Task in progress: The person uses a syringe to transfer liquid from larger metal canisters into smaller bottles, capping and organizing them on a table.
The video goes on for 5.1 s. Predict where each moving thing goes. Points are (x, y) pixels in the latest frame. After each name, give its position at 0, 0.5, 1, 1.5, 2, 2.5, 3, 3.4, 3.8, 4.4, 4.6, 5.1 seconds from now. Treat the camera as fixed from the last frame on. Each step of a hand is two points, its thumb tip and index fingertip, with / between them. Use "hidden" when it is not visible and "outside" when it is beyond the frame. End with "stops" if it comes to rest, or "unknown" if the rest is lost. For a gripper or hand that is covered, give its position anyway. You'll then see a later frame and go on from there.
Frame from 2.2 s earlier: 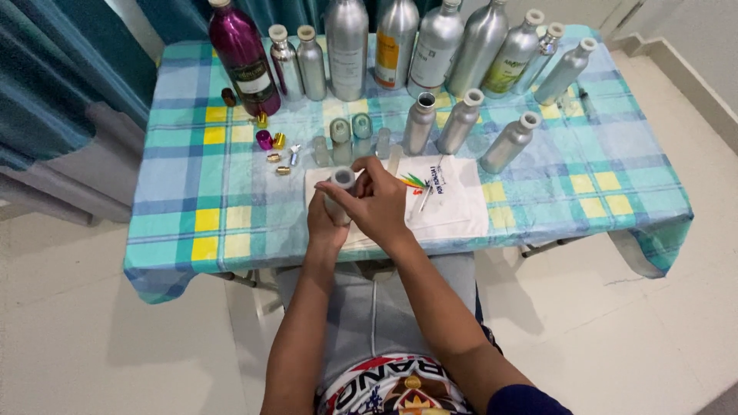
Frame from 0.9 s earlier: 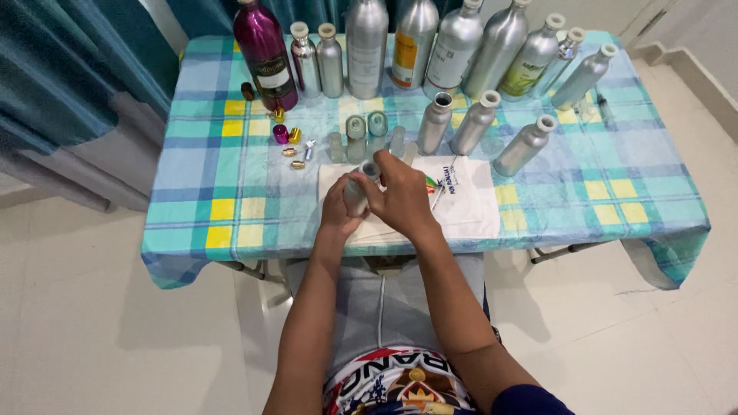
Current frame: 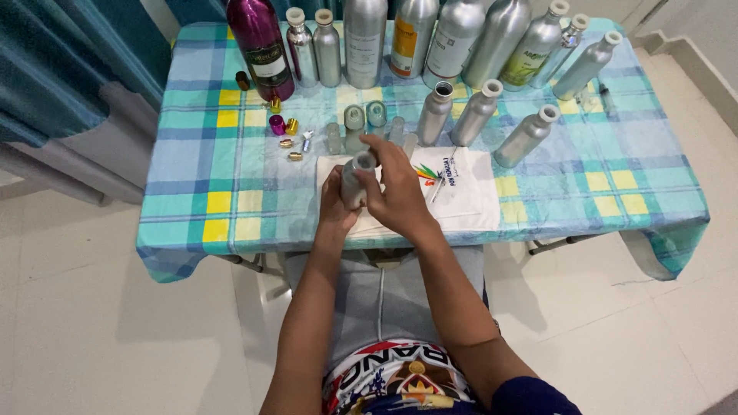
translucent plastic stopper: (366, 161) (363, 159) (369, 166) (372, 164) (377, 165) (399, 156) (429, 160) hidden hidden hidden hidden hidden
syringe with long needle: (437, 190) (437, 190) (437, 190) (437, 190) hidden hidden hidden hidden (451, 198) (492, 137) (461, 142) (401, 147)
right hand: (360, 168)/(360, 133) (357, 168)/(364, 127) (356, 173)/(358, 139) (360, 163)/(383, 128) (366, 167)/(378, 129) (383, 164)/(389, 137) (420, 163)/(432, 150) (416, 208)/(430, 191) (449, 209)/(456, 203) (536, 127)/(545, 133) (493, 130)/(501, 132) (406, 147)/(412, 139)

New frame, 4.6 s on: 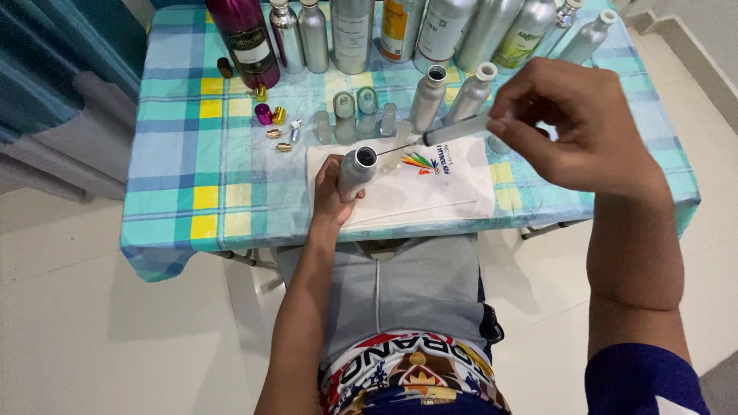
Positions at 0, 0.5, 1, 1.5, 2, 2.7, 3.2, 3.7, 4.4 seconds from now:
syringe with long needle: (458, 130) (396, 137) (373, 144) (376, 143) (382, 136) (388, 124) (431, 53) (448, 49) (438, 55)
right hand: (493, 117)/(501, 119) (401, 136)/(408, 128) (389, 139)/(389, 130) (388, 144)/(397, 124) (394, 138)/(414, 102) (392, 130)/(389, 117) outside/(428, 11) outside/(452, 36) outside/(443, 49)

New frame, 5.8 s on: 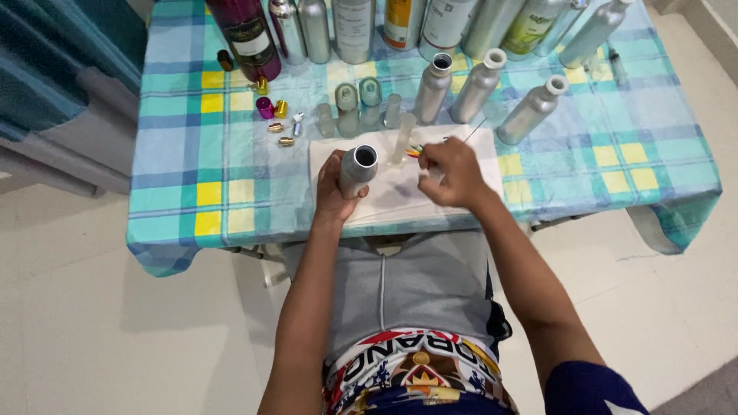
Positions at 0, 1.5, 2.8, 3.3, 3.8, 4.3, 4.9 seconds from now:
syringe with long needle: (438, 171) hidden hidden (442, 156) stops
right hand: (415, 183)/(423, 171) (384, 164)/(358, 158) (368, 175)/(363, 160) (357, 164)/(342, 148) (359, 168)/(348, 144) (356, 179)/(369, 151) (368, 177)/(358, 151)

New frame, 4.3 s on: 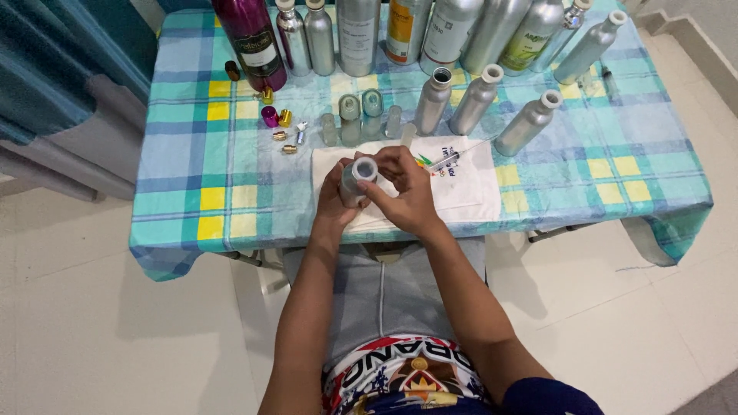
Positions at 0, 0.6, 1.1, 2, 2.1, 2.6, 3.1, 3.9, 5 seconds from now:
small aluminium bottle: (356, 183) (354, 186) (352, 184) (353, 181) (356, 184) (356, 183) (351, 181) (352, 182) (445, 183)
translucent plastic stopper: (364, 169) (361, 174) (357, 173) (357, 170) (362, 174) (361, 173) (356, 168) (359, 167) (470, 153)
left hand: (342, 162)/(354, 166) (341, 162)/(354, 167) (341, 160)/(352, 166) (340, 157)/(353, 160) (342, 157)/(358, 158) (342, 155)/(357, 155) (340, 155)/(355, 160) (340, 155)/(356, 165) (324, 155)/(346, 162)
right hand: (360, 184)/(373, 157) (371, 182)/(362, 156) (352, 186)/(363, 160) (360, 180)/(358, 151) (351, 186)/(370, 159) (353, 187)/(374, 156) (356, 178)/(356, 154) (364, 175)/(351, 151) (457, 166)/(471, 137)

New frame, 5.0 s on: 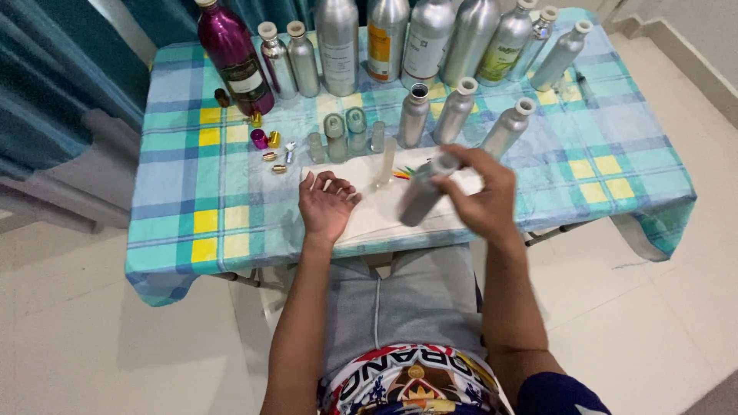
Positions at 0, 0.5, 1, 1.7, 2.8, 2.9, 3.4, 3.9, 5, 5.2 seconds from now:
small aluminium bottle: (424, 193) (535, 175) (518, 169) stops
translucent plastic stopper: (446, 163) (559, 149) hidden hidden (538, 147) stops
small aluminium bottle: (505, 130) (505, 130) (505, 130) (486, 112) (332, 196) (334, 194) (333, 197) (338, 195) stops
translucent plastic stopper: (525, 106) (525, 106) (525, 106) (527, 74) (332, 173) stops
left hand: (311, 173)/(333, 178) (318, 172)/(336, 177) (319, 172)/(336, 175) (326, 178)/(337, 180) (307, 178)/(337, 186) (309, 176)/(336, 189) (316, 174)/(333, 198) (316, 174)/(341, 186) stops
right hand: (433, 176)/(444, 147) (539, 155)/(559, 140) (533, 124)/(563, 103) (501, 91)/(514, 65) (314, 177)/(344, 176) (318, 180)/(345, 174) (323, 183)/(326, 161) (329, 187)/(322, 157) (331, 182)/(335, 144) (327, 186)/(339, 144)

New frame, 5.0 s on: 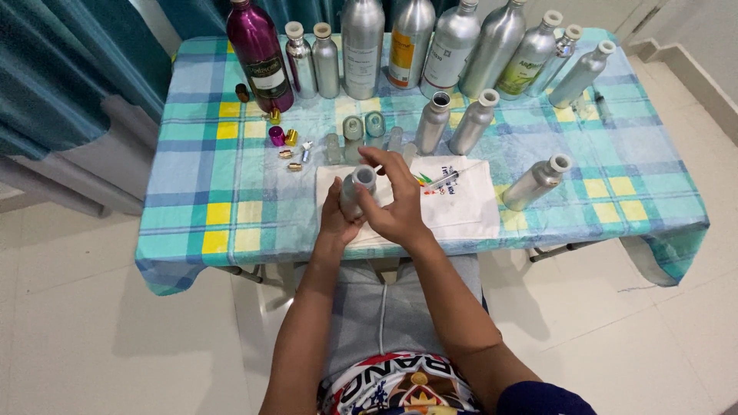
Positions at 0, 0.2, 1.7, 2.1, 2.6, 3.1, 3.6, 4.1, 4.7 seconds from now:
syringe with long needle: (442, 182) (442, 182) (442, 182) (447, 178) (454, 174) (462, 169) (447, 124) (380, 144) (373, 160)
translucent plastic stopper: (364, 175) (359, 175) (464, 150) (434, 176) (414, 178) stops
right hand: (353, 182)/(360, 145) (348, 187)/(364, 146) (439, 146)/(452, 123) (416, 178)/(429, 170) (436, 191)/(429, 184) (447, 166)/(434, 155) (451, 130)/(483, 81) (380, 142)/(374, 118) (372, 170)/(368, 156)

